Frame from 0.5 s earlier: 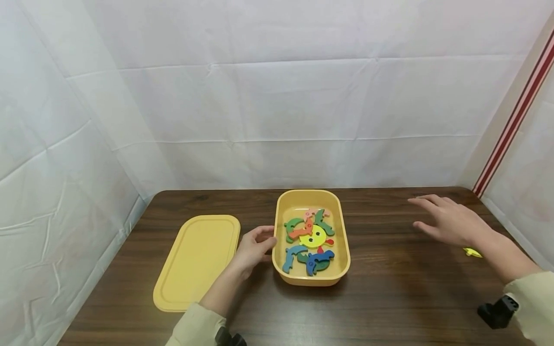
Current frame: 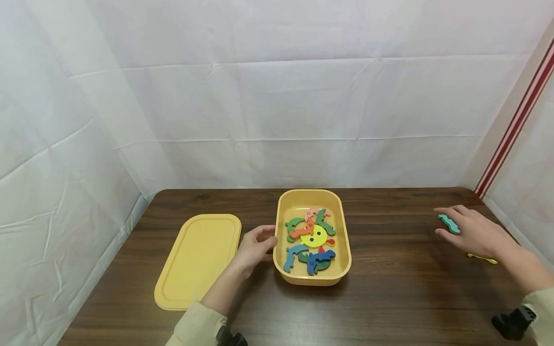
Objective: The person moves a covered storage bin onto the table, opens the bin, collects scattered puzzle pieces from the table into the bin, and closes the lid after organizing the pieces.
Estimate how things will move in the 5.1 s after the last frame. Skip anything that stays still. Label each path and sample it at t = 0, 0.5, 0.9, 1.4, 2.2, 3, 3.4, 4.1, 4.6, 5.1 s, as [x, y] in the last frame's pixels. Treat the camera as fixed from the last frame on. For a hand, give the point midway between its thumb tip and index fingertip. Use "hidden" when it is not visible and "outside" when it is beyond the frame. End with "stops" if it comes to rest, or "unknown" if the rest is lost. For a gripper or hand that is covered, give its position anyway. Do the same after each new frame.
yellow curved puzzle piece: [481, 257] [481, 257] [466, 242] [467, 244] [466, 246] [465, 241] [458, 234] [442, 221] [428, 212] hidden
right hand: [421, 219] [438, 225] [442, 231] [445, 238] [446, 242] [444, 237] [437, 231] [422, 220] [410, 212] unknown

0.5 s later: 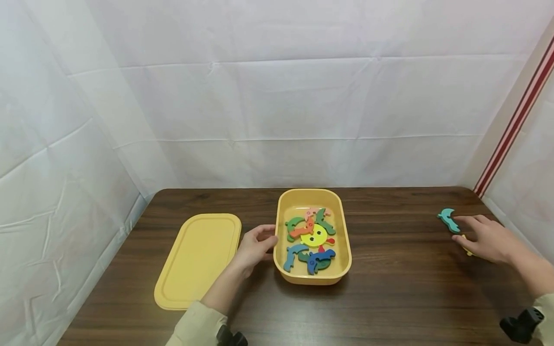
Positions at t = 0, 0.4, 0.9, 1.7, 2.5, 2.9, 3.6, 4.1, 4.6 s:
yellow curved puzzle piece: [469, 253] [466, 241] [466, 243] [466, 245] [465, 240] [458, 233] [442, 220] [428, 211] hidden
right hand: [438, 225] [442, 230] [444, 237] [446, 241] [444, 236] [437, 230] [422, 219] [410, 211] unknown

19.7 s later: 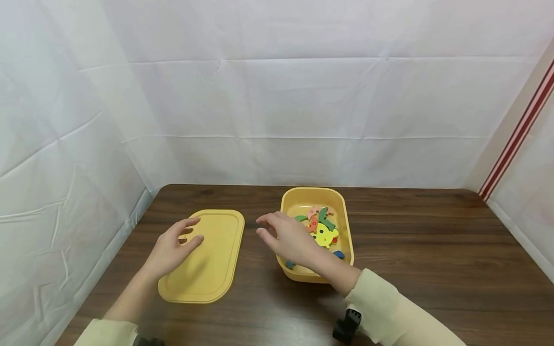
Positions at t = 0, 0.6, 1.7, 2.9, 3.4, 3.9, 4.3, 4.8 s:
yellow plastic bin lid: [203, 255] [203, 255] [204, 254] [203, 253] [200, 245] [201, 234] [212, 227] [231, 226]
left hand: [201, 225] [182, 229] [175, 241] [176, 241] [171, 237] [170, 230] [179, 225] [199, 223]
right hand: [254, 225] [238, 235] [233, 251] [229, 250] [228, 244] [233, 231] [245, 224] [263, 221]

